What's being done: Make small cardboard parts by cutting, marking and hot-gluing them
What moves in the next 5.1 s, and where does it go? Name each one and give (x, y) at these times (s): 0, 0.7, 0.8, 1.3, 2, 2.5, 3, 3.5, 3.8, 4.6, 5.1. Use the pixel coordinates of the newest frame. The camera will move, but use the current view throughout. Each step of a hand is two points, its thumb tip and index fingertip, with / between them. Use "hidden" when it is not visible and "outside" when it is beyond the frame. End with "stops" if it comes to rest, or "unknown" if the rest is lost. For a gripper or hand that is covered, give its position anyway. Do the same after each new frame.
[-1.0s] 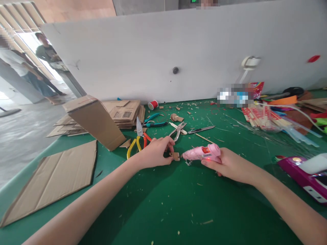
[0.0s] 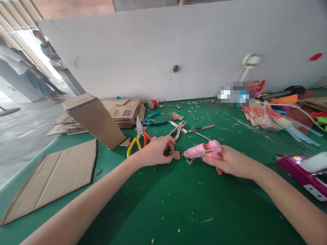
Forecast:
left hand: (172, 157)/(174, 147) (172, 157)/(174, 147) (172, 157)/(174, 147) (171, 158)/(174, 148) (174, 159)/(175, 144) (168, 159)/(174, 150) (169, 161)/(171, 153) stops

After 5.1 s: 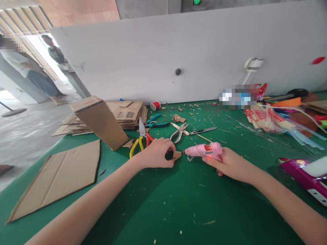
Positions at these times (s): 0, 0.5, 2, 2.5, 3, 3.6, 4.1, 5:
pink hot glue gun: (208, 150) (206, 145) (206, 144) (207, 147) (207, 148) (209, 147) (223, 130) (211, 119)
left hand: (173, 162)/(173, 155) (178, 158)/(173, 151) (178, 156)/(173, 152) (178, 157)/(174, 151) (178, 157)/(174, 151) (177, 158)/(175, 151) (172, 147)/(171, 148) (159, 147)/(159, 143)
right hand: (203, 158)/(209, 165) (200, 152)/(208, 159) (201, 152)/(212, 158) (201, 155)/(206, 159) (201, 156)/(206, 160) (202, 156)/(204, 158) (215, 134)/(214, 140) (205, 125)/(211, 128)

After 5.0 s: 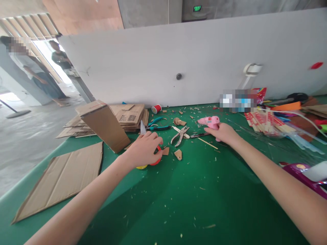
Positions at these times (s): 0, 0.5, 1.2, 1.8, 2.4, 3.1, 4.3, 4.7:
small cardboard piece: (166, 151) (166, 150) (166, 140) (178, 146) (177, 150) (177, 154) stops
left hand: (161, 150)/(160, 146) (168, 152)/(163, 150) (166, 142)/(168, 139) (177, 148)/(180, 144) (173, 151)/(178, 146) (173, 157)/(178, 153) (175, 158)/(181, 152) (173, 156)/(180, 149)
right hand: (205, 129)/(211, 131) (190, 145)/(183, 129) (184, 141)/(178, 138) (183, 149)/(180, 145) (182, 158)/(182, 147) (183, 163)/(178, 144) (184, 163)/(177, 148) (181, 160)/(177, 149)

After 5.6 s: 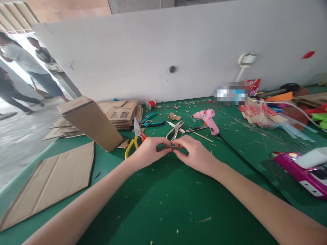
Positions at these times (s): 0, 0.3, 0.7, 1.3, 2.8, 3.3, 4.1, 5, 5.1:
small cardboard piece: (171, 147) (172, 149) (172, 146) (170, 144) (168, 140) (169, 144) (167, 152) (164, 140) (164, 139)
small cardboard piece: (171, 146) (172, 147) (172, 145) (170, 142) (168, 138) (169, 143) (167, 151) (164, 139) (164, 137)
thin wooden stick: (203, 137) (203, 137) (203, 137) (203, 137) hidden (183, 133) (179, 145) stops
left hand: (169, 150)/(172, 149) (169, 152)/(171, 149) (169, 149)/(172, 149) (173, 145)/(170, 146) (167, 141)/(167, 144) (165, 146)/(168, 144) (168, 153)/(167, 151) (168, 142)/(168, 141) (168, 141)/(169, 139)
right hand: (177, 151)/(171, 146) (177, 151)/(171, 147) (176, 149)/(171, 145) (175, 146)/(173, 139) (198, 139)/(197, 139) (192, 138)/(191, 140) (179, 146)/(176, 147) (180, 145)/(174, 145) (181, 145)/(174, 143)

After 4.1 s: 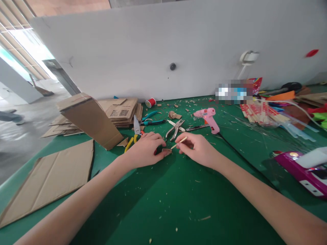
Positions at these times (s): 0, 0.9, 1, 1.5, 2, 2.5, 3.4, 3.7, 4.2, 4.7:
small cardboard piece: (167, 150) (164, 138) (164, 137) (164, 136) (164, 135) (164, 136) (165, 141) (166, 142) (167, 142) (167, 139)
small cardboard piece: (167, 150) (164, 137) (164, 135) (164, 134) (164, 133) (164, 135) (164, 139) (165, 142) (166, 141) (167, 139)
thin wooden stick: (179, 143) (178, 142) (178, 142) (175, 138) (175, 138) (174, 139) (173, 142) (171, 142) (173, 142) (173, 139)
left hand: (168, 152)/(167, 150) (167, 140)/(168, 139) (168, 139)/(169, 137) (170, 136)/(168, 136) (170, 135)/(168, 133) (169, 137)/(169, 135) (167, 142)/(168, 140) (167, 144)/(169, 142) (167, 144)/(169, 142) (166, 136)/(170, 135)

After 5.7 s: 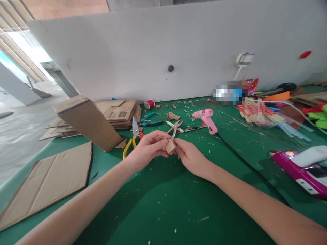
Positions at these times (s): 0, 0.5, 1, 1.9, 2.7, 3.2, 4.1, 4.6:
small cardboard piece: (170, 147) (165, 141) (166, 145) (168, 145) (166, 147) (164, 156) (165, 148) (164, 152)
small cardboard piece: (170, 146) (165, 140) (165, 144) (167, 145) (166, 146) (163, 155) (164, 148) (163, 152)
thin wooden stick: (177, 145) (172, 139) (170, 143) (170, 145) (171, 142) (168, 150) (172, 143) (170, 148)
left hand: (168, 141)/(169, 139) (169, 144)/(172, 138) (166, 147)/(171, 146) (166, 149)/(172, 146) (167, 140)/(167, 142) (166, 147)/(166, 147) (166, 143)/(172, 140) (165, 147)/(171, 146)
right hand: (175, 145)/(171, 152) (177, 142)/(176, 145) (173, 146)/(175, 156) (175, 148)/(174, 154) (173, 144)/(171, 148) (170, 149)/(171, 159) (176, 145)/(170, 150) (176, 149)/(172, 156)

